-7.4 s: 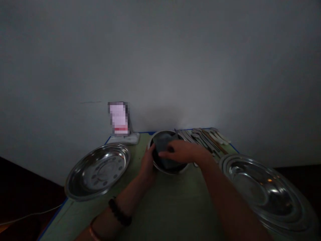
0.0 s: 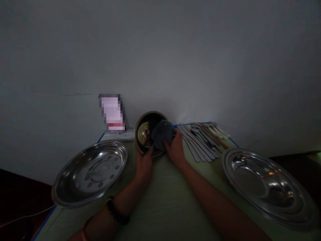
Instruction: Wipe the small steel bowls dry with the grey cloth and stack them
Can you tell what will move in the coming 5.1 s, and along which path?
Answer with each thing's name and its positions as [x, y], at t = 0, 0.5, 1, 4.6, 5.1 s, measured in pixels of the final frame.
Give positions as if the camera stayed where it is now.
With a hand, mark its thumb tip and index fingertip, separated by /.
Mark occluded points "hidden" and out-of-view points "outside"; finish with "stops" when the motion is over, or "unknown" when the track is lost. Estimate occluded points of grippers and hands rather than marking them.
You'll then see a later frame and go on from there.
small steel bowl: [152, 134] [158, 135] [155, 128] [155, 131] [163, 134]
grey cloth: [162, 135] [167, 132] [171, 132] [169, 134] [175, 133]
right hand: [166, 139]/[172, 131] [166, 140]/[175, 127] [167, 133]/[166, 139] [163, 134]/[165, 140] [169, 131]/[169, 130]

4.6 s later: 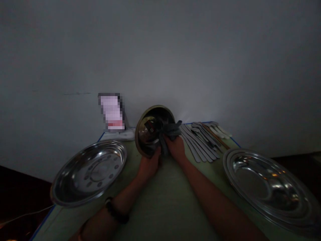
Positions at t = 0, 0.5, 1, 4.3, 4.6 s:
small steel bowl: [154, 131] [163, 133] [152, 130] [162, 128] [157, 130]
left hand: [160, 148]/[160, 161] [162, 153]/[158, 145] [160, 148]/[160, 159] [162, 152]/[161, 163] [170, 155]/[164, 165]
right hand: [163, 134]/[165, 139] [169, 130]/[170, 129] [162, 135]/[164, 136] [171, 128]/[169, 131] [167, 131]/[166, 134]

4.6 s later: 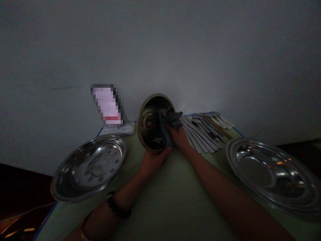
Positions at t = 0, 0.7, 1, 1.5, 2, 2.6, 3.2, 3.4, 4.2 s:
left hand: [170, 148]/[164, 158] [163, 141]/[162, 154] [161, 144]/[162, 152] [161, 144]/[162, 153] [161, 144]/[162, 152] [161, 144]/[163, 155] [163, 145]/[163, 158] stops
right hand: [166, 124]/[165, 127] [164, 126]/[164, 128] [164, 126]/[164, 128] [164, 126]/[165, 129] [164, 126]/[165, 129] [164, 126]/[164, 130] [164, 125]/[164, 128] [164, 125]/[165, 128] [171, 120]/[167, 126]

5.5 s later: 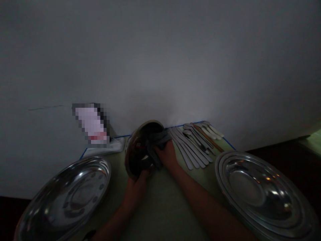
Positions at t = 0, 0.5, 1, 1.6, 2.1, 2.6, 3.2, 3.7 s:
small steel bowl: [144, 148] [143, 146] [142, 148] [146, 147] [146, 148] [149, 147] [147, 147] [151, 149]
grey cloth: [158, 143] [162, 140] [170, 138] [158, 142] [158, 142] [163, 141] [157, 142] [164, 138]
left hand: [147, 166]/[144, 159] [147, 164]/[144, 155] [145, 163]/[138, 153] [144, 164]/[134, 149] [149, 168]/[130, 148] unknown
right hand: [153, 145]/[160, 134] [160, 140]/[159, 136] [168, 137]/[169, 132] [156, 144]/[162, 138] [155, 144]/[160, 137] [161, 136]/[160, 135] [152, 148]/[161, 136] [155, 141]/[163, 133]

